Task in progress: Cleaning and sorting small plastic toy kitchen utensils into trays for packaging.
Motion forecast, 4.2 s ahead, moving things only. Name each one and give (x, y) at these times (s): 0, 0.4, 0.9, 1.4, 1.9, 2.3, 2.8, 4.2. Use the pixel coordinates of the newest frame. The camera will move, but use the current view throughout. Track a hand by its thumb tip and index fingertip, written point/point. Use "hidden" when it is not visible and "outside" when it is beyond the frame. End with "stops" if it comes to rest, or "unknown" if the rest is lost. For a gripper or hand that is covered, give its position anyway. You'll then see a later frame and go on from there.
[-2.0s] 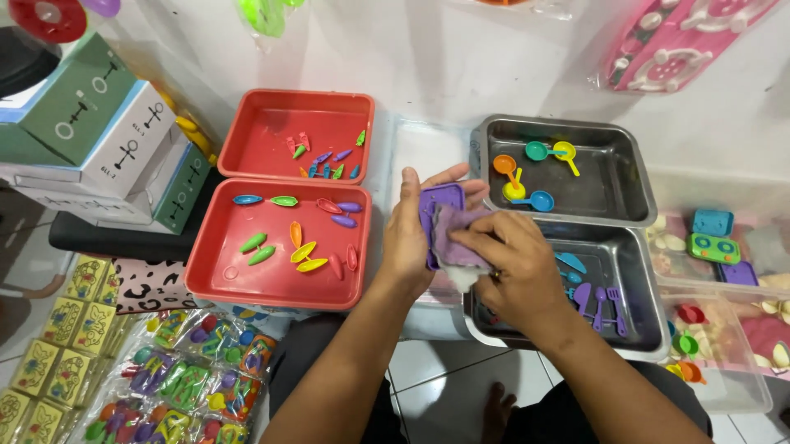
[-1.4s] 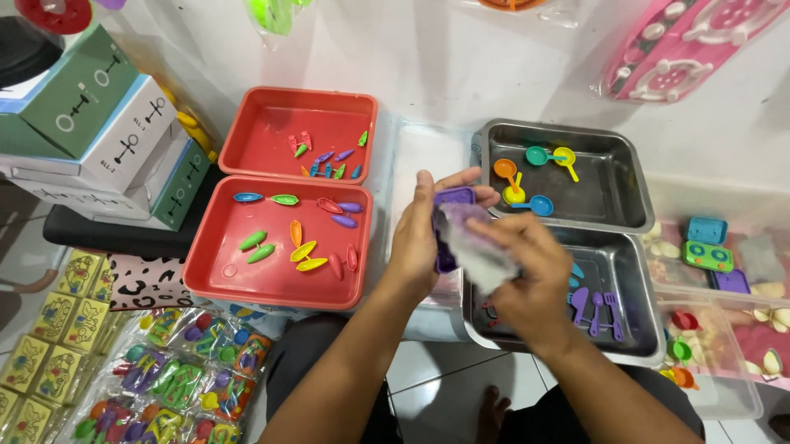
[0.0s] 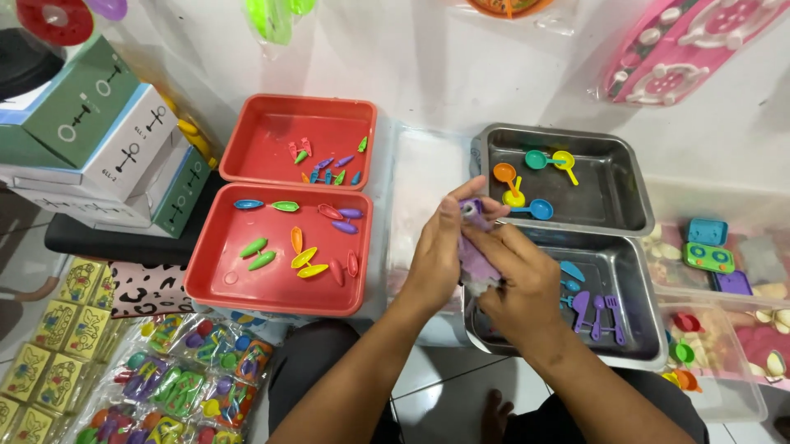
purple toy stove: (473, 210) (473, 214) (475, 253) (477, 249) (477, 254) (475, 243) (466, 241) (456, 229)
purple cleaning cloth: (476, 252) (496, 288) (493, 251) (498, 254) (514, 261) (503, 274) (494, 258) (478, 270)
left hand: (442, 200)/(484, 182) (448, 216)/(496, 174) (458, 203)/(500, 188) (450, 202)/(503, 186) (451, 203)/(514, 195) (445, 201)/(505, 188) (434, 191)/(491, 183) (414, 192)/(478, 174)
right hand: (474, 262)/(460, 236) (492, 257)/(486, 247) (495, 251)/(485, 228) (492, 258)/(488, 233) (497, 263)/(486, 239) (492, 262)/(475, 243) (495, 248)/(481, 236) (471, 273)/(465, 252)

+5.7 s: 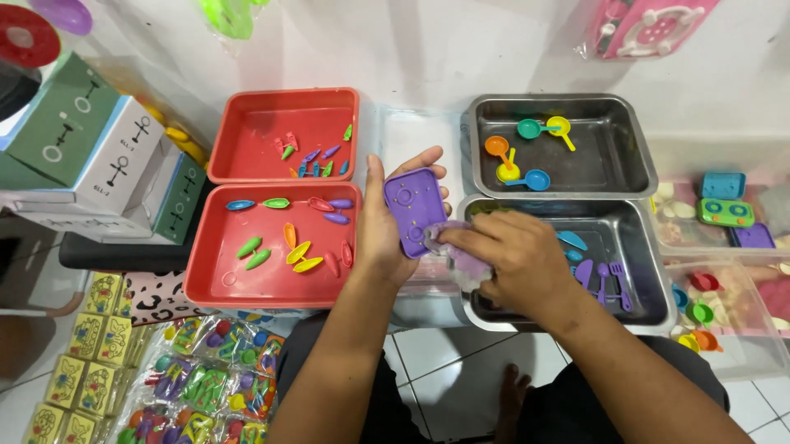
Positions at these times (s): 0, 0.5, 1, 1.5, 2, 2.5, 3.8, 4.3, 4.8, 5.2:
purple toy stove: (416, 212) (428, 219) (438, 216) (445, 207) (452, 205) (458, 234) (448, 214) (458, 210) (434, 222) (446, 216)
purple cleaning cloth: (460, 255) (459, 250) (466, 245) (459, 254) (469, 243) (490, 233) (466, 262) (464, 252) (478, 248) (472, 244)
left hand: (363, 160)/(432, 151) (390, 164)/(450, 167) (403, 162)/(459, 163) (401, 168)/(469, 160) (413, 175)/(476, 157) (423, 173)/(491, 174) (407, 171)/(477, 159) (418, 174)/(486, 165) (391, 170)/(462, 157) (409, 170)/(475, 157)
right hand: (448, 254)/(445, 239) (461, 254)/(445, 233) (454, 249)/(445, 223) (445, 253)/(432, 232) (453, 245)/(444, 218) (483, 229)/(472, 206) (451, 260)/(446, 245) (450, 255)/(445, 235) (461, 250)/(451, 229) (456, 246)/(455, 223)

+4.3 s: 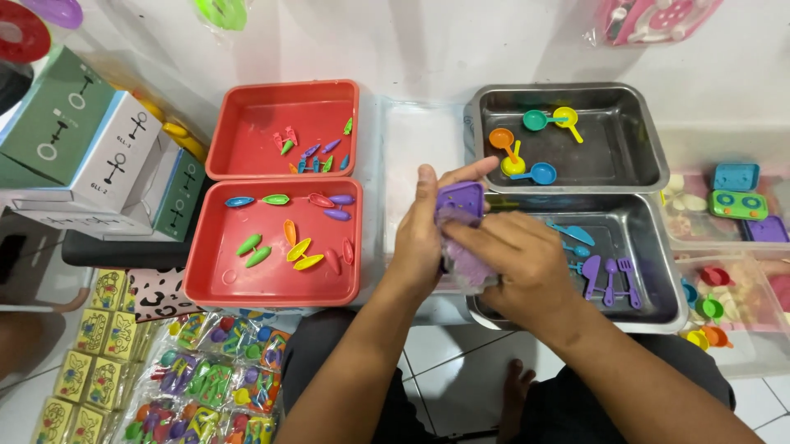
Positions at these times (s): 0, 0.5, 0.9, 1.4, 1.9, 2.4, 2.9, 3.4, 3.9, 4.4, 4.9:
purple toy stove: (459, 208) (435, 220) (446, 215) (451, 215) (442, 217) (436, 209) (437, 207) (440, 206) (429, 205) (426, 204) (434, 210)
purple cleaning cloth: (465, 253) (480, 248) (474, 243) (482, 235) (476, 254) (463, 258) (460, 259) (461, 257) (458, 265) (474, 247) (467, 239)
left hand: (416, 172)/(488, 161) (389, 168)/(463, 153) (407, 168)/(477, 152) (412, 175)/(479, 154) (406, 166)/(464, 154) (392, 164)/(453, 149) (383, 165)/(453, 141) (383, 167)/(461, 141) (369, 164)/(441, 133) (369, 158)/(440, 135) (387, 160)/(457, 148)
right hand: (451, 255)/(446, 234) (462, 250)/(452, 229) (457, 246)/(456, 222) (462, 238)/(465, 211) (461, 253)/(458, 227) (443, 261)/(440, 234) (444, 256)/(439, 238) (450, 254)/(439, 239) (454, 261)/(432, 247) (461, 247)/(463, 228) (468, 238)/(457, 216)

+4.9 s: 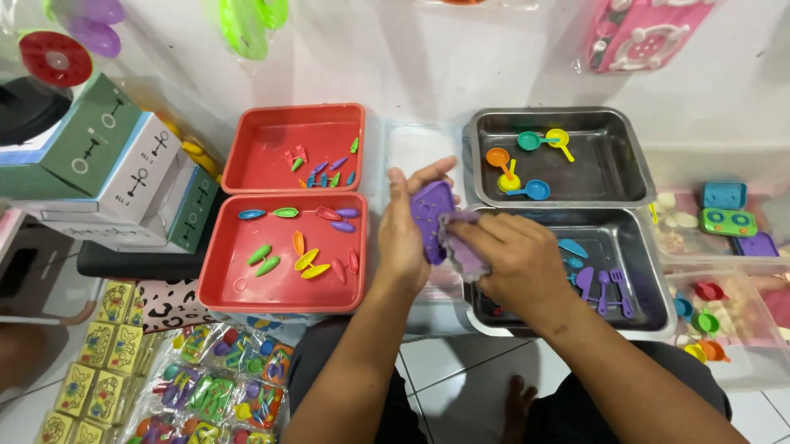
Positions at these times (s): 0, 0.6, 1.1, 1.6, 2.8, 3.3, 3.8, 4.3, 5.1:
purple toy stove: (432, 220) (447, 226) (446, 217) (457, 214) (443, 237) (429, 207) (430, 184) (418, 183) (418, 183)
purple cleaning cloth: (463, 247) (478, 247) (459, 266) (470, 247) (506, 234) (497, 248) (605, 177) (555, 216) hidden
left hand: (388, 174)/(453, 163) (401, 179)/(471, 166) (397, 178)/(462, 163) (417, 183)/(482, 170) (427, 170)/(489, 175) (421, 176)/(443, 153) (472, 211)/(438, 147) (566, 237)/(524, 152) unknown
right hand: (465, 246)/(453, 225) (459, 245)/(458, 230) (442, 265)/(443, 242) (455, 242)/(452, 227) (505, 233)/(488, 212) (493, 247)/(480, 232) (603, 166)/(608, 150) (564, 210)/(564, 192) outside

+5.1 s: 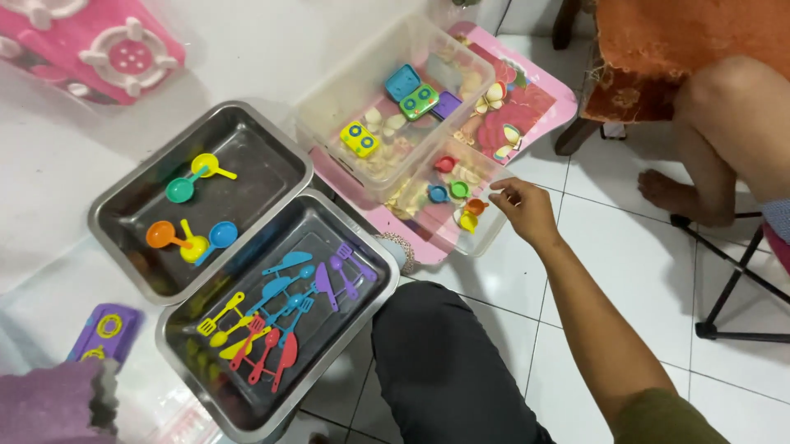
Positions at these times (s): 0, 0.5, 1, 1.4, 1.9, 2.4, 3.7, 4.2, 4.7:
purple cleaning cloth: hidden hidden (80, 369) outside outside outside outside outside outside
small red toy pot: (444, 164) (444, 164) (448, 173) (450, 171) outside outside (74, 353) (64, 355) (106, 309)
right hand: (492, 199)/(491, 188) (476, 198)/(479, 184) (449, 183)/(449, 177) (447, 192)/(448, 181) outside outside (62, 403)/outside (46, 396)/outside (51, 332)/(42, 317)

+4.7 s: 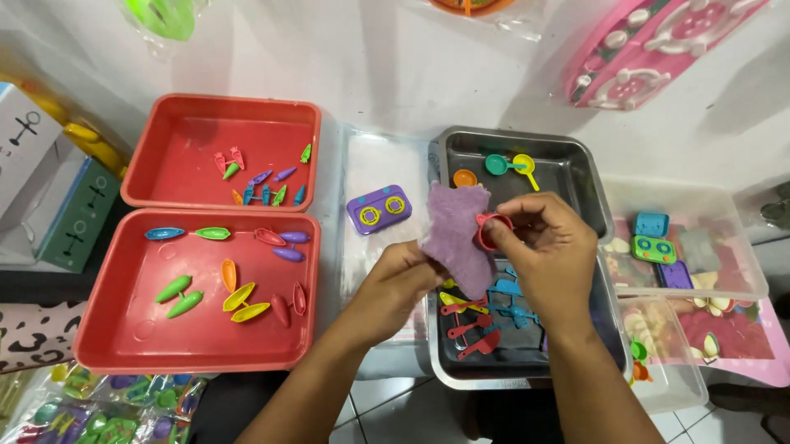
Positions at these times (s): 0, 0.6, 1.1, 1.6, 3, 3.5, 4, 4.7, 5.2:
purple cleaning cloth: (459, 234) (425, 228) (423, 229) (455, 243) (436, 235) (441, 247) (449, 228) (441, 220) (445, 234)
small red toy pot: (494, 231) (452, 219) (438, 228) hidden (460, 233) (463, 247) (457, 238) (457, 219) (454, 231)
left hand: (439, 268)/(463, 272) (439, 234)/(428, 213) (417, 241)/(410, 225) (431, 250)/(451, 233) (430, 240)/(424, 235) (427, 256)/(429, 250) (435, 245)/(436, 233) (443, 237)/(442, 237) (447, 248)/(434, 254)
right hand: (485, 222)/(498, 211) (454, 240)/(466, 216) (448, 249)/(447, 246) (467, 246)/(462, 240) (472, 234)/(457, 217) (471, 228)/(464, 247) (468, 227)/(460, 242) (471, 234)/(457, 213) (459, 242)/(454, 218)

